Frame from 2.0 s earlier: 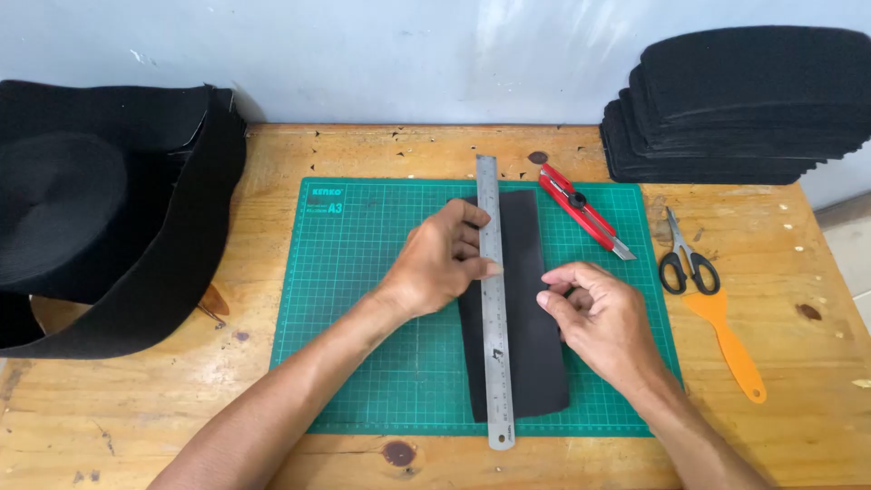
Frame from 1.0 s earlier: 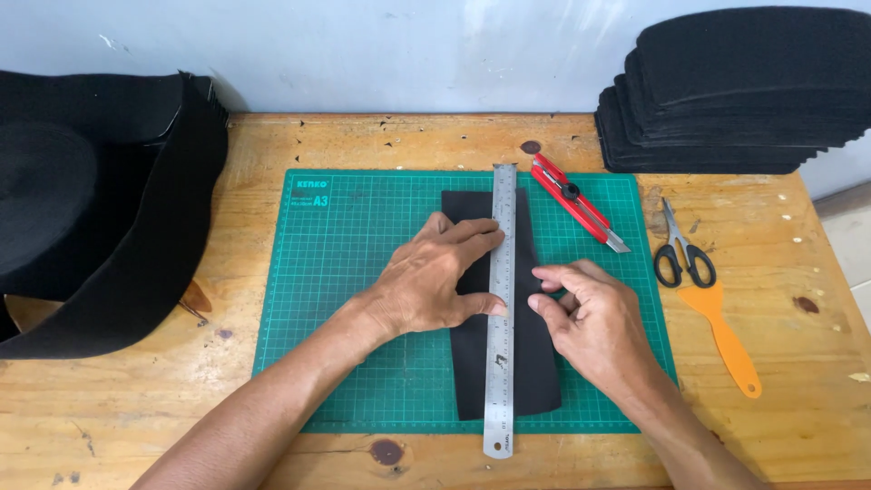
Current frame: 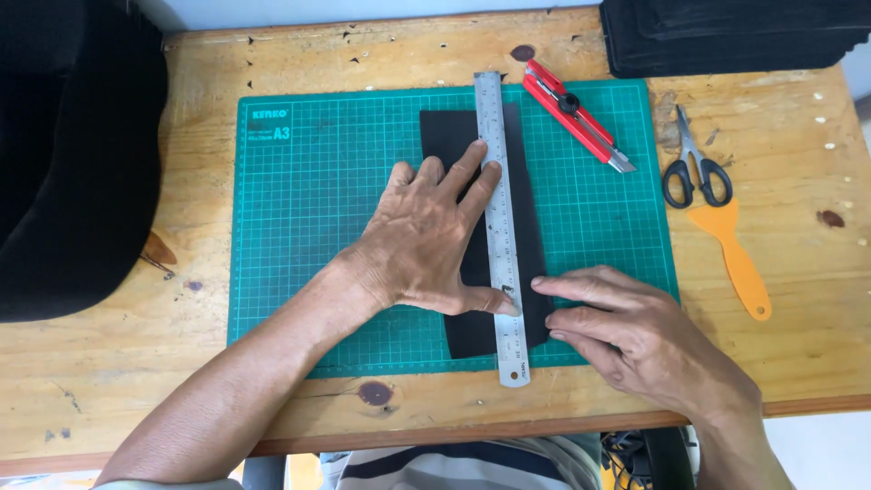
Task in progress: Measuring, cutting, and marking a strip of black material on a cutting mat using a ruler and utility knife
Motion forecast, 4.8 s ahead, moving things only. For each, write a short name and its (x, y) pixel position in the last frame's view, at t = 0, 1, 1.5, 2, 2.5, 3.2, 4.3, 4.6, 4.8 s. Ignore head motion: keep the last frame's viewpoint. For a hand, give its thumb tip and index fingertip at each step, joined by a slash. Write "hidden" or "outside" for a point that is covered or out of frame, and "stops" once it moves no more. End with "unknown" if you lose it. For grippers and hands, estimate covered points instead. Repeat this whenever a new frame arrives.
left hand: (513, 312)/(499, 164) (534, 303)/(501, 159) (522, 279)/(503, 159) (524, 283)/(506, 159) (525, 282)/(512, 151) (522, 292)/(483, 198) (531, 319)/(507, 172) (527, 314)/(499, 203) (524, 305)/(500, 200)
right hand: (556, 333)/(553, 330) (555, 330)/(555, 327) (553, 330)/(544, 320) (513, 121)/(512, 94) (515, 115)/(499, 90) (521, 126)/(504, 94) (575, 318)/(563, 334) (550, 325)/(563, 335) (551, 324)/(563, 334)

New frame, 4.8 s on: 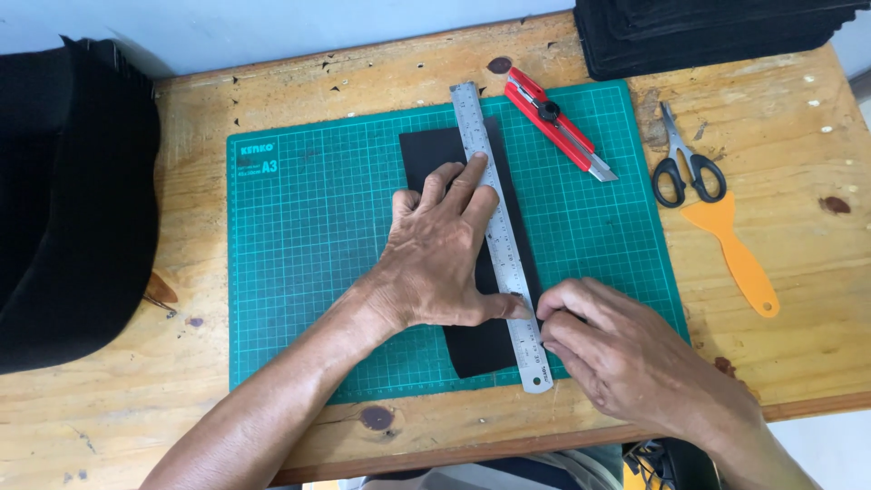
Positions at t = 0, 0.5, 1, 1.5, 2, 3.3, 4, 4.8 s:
red utility knife: (558, 122) (558, 122) (558, 122) (558, 122) (558, 122) (558, 122) (558, 122) (578, 124)
left hand: (519, 318)/(487, 214) (516, 323)/(491, 210) (521, 308)/(492, 203) (517, 308)/(491, 208) (516, 308)/(486, 219) (520, 310)/(492, 203) (509, 300)/(486, 223) (511, 295)/(492, 201)
right hand: (543, 337)/(557, 347) (546, 335)/(554, 346) (552, 353)/(552, 353) (528, 198)/(523, 191) (496, 117)/(483, 96) (537, 350)/(539, 344) (589, 131)/(574, 131) (582, 144)/(601, 133)

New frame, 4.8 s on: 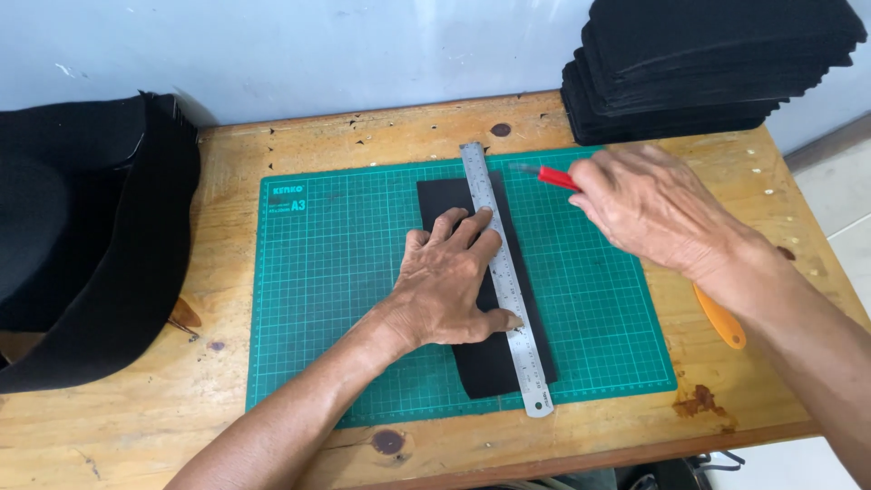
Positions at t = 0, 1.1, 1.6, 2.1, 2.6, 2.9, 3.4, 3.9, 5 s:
red utility knife: (572, 181) (501, 220) (489, 224) (480, 222) (476, 225) (479, 226) (481, 225) (484, 224) (461, 229)
left hand: (515, 325)/(497, 242) (515, 330)/(491, 260) stops
right hand: (574, 197)/(590, 189) (518, 220)/(512, 182) (511, 219)/(506, 181) (505, 221)/(500, 180) (511, 222)/(506, 183) (510, 224)/(507, 185) (508, 222)/(507, 183) (509, 224)/(508, 186) (507, 226)/(501, 190)

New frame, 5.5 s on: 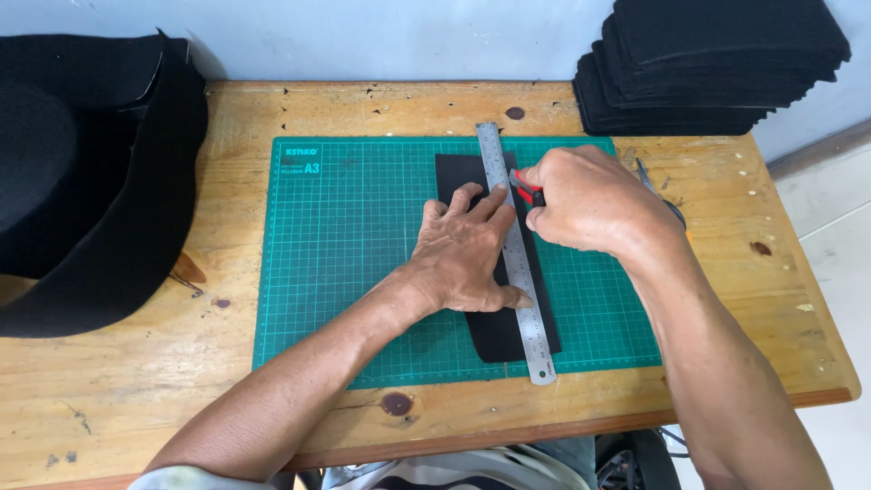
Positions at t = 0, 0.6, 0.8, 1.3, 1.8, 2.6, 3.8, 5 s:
red utility knife: (533, 197) (544, 240) (549, 256) (564, 317) (579, 376) (579, 389) (550, 192) (527, 202)
right hand: (536, 217)/(532, 179) (548, 260)/(541, 217) (551, 280)/(543, 238) (562, 343)/(550, 286) (585, 408)/(556, 336) (600, 460)/(566, 366) (533, 204)/(531, 164) (533, 228)/(528, 188)

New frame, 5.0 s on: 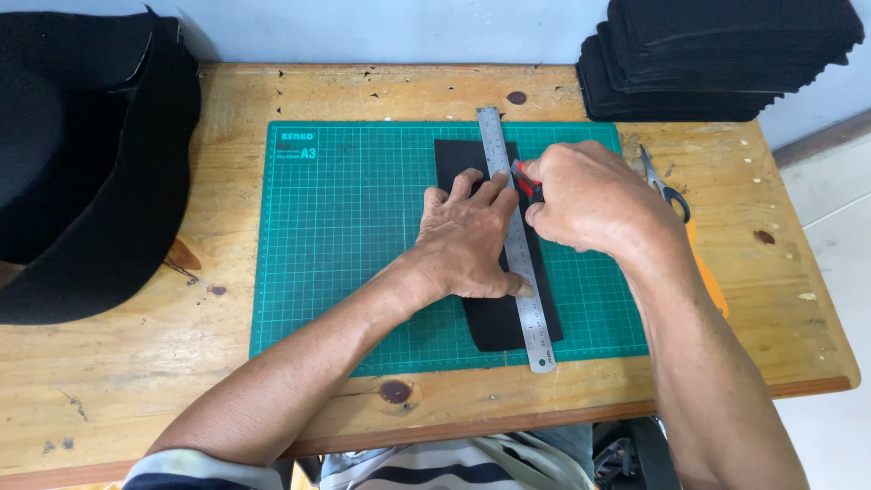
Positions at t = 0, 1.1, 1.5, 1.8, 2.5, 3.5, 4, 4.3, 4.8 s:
red utility knife: (531, 186) (550, 229) (549, 244) (557, 237) (559, 240) (548, 272) (562, 307) (573, 336) (596, 411)
right hand: (537, 212)/(532, 171) (554, 255)/(550, 207) (549, 269)/(546, 219) (565, 258)/(546, 205) (555, 262)/(546, 206) (550, 301)/(541, 241) (563, 337)/(550, 268) (568, 370)/(557, 297) (600, 454)/(580, 363)

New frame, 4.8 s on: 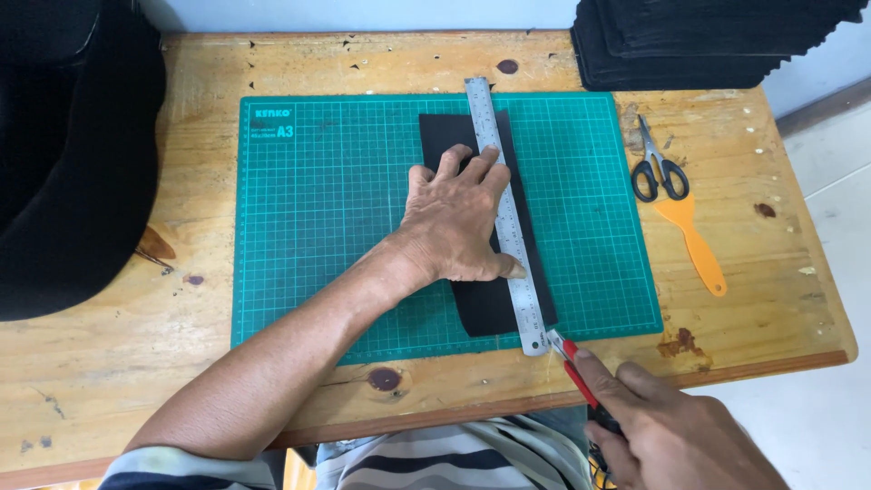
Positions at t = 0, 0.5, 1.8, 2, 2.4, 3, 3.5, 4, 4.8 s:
red utility knife: (589, 391) (648, 202) stops
thin black offcut strip: (529, 225) (529, 225) (528, 221) (536, 223) (530, 223) (529, 215) (548, 203) (527, 202) (537, 192)
right hand: (594, 432)/(574, 342) (638, 219)/(656, 175) (533, 245)/(564, 256) (555, 234)/(571, 250) (524, 240)/(562, 243) (524, 220)/(553, 225) (554, 212)/(562, 220) (520, 191)/(548, 193) (536, 182)/(558, 189)

